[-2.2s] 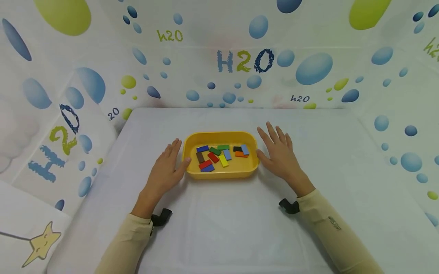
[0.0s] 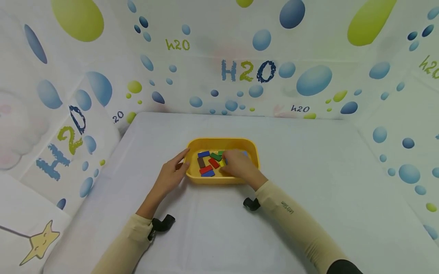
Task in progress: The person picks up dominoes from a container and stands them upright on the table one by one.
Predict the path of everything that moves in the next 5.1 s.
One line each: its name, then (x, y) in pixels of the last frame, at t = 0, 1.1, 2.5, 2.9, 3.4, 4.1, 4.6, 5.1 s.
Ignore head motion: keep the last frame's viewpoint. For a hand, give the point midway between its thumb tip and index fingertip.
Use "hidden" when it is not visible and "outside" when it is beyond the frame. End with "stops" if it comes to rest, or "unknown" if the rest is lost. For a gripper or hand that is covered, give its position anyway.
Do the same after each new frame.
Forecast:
yellow domino: (222, 163) (223, 159) (235, 149) (243, 145) (256, 142) (274, 143) (282, 145) (288, 148)
right hand: (216, 167) (218, 163) (228, 153) (237, 149) (250, 146) (268, 146) (276, 148) (281, 150)

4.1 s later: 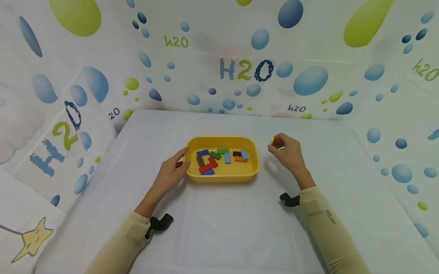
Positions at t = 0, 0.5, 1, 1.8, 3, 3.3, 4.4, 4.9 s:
yellow domino: (272, 142) (279, 144) (285, 147) (285, 150) stops
right hand: (265, 145) (273, 147) (278, 149) (278, 151) (279, 151) (280, 148) (239, 146) (229, 155)

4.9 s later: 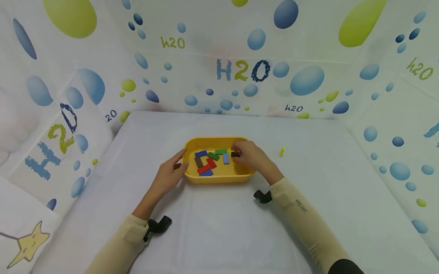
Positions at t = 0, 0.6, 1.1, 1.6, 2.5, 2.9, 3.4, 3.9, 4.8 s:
orange domino: (237, 160) (235, 160) (235, 161) (235, 161) (234, 156) (234, 151) (243, 144) (258, 140) (285, 137)
right hand: (227, 155) (231, 161) (231, 162) (229, 161) (225, 159) (227, 154) (236, 148) (252, 141) (280, 138)

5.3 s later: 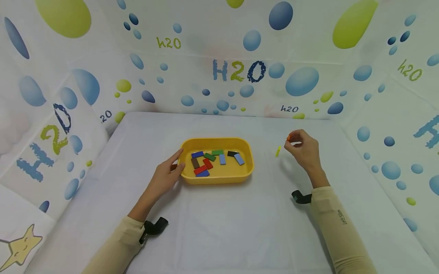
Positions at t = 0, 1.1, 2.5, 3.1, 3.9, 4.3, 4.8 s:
orange domino: (288, 139) (288, 144) (286, 151) stops
right hand: (284, 140) (283, 146) (280, 150) (282, 147) (254, 128) (241, 130) (226, 140)

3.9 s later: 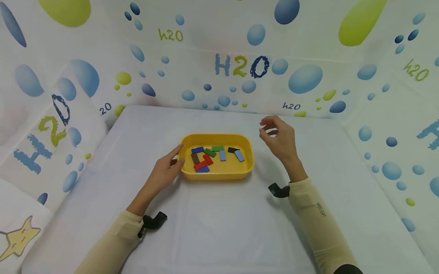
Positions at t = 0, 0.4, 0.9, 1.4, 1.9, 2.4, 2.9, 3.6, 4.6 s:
light blue domino: (222, 155) (222, 155) (222, 155) (222, 155) (221, 154) (221, 155) (222, 153) (221, 150) (231, 145)
right hand: (256, 126) (243, 127) (227, 136) (218, 150) (216, 157) (217, 158) (217, 158) (215, 153) (224, 148)

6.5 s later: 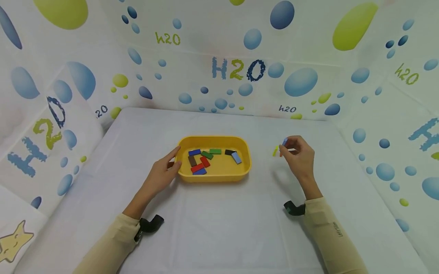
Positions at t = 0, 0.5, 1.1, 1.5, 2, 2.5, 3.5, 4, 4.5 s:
light blue domino: (285, 142) (294, 143) (295, 147) (292, 149) (291, 151) stops
right hand: (277, 144) (287, 145) (287, 147) (286, 150) (285, 152) (285, 153) (288, 148) (269, 145) (247, 144)

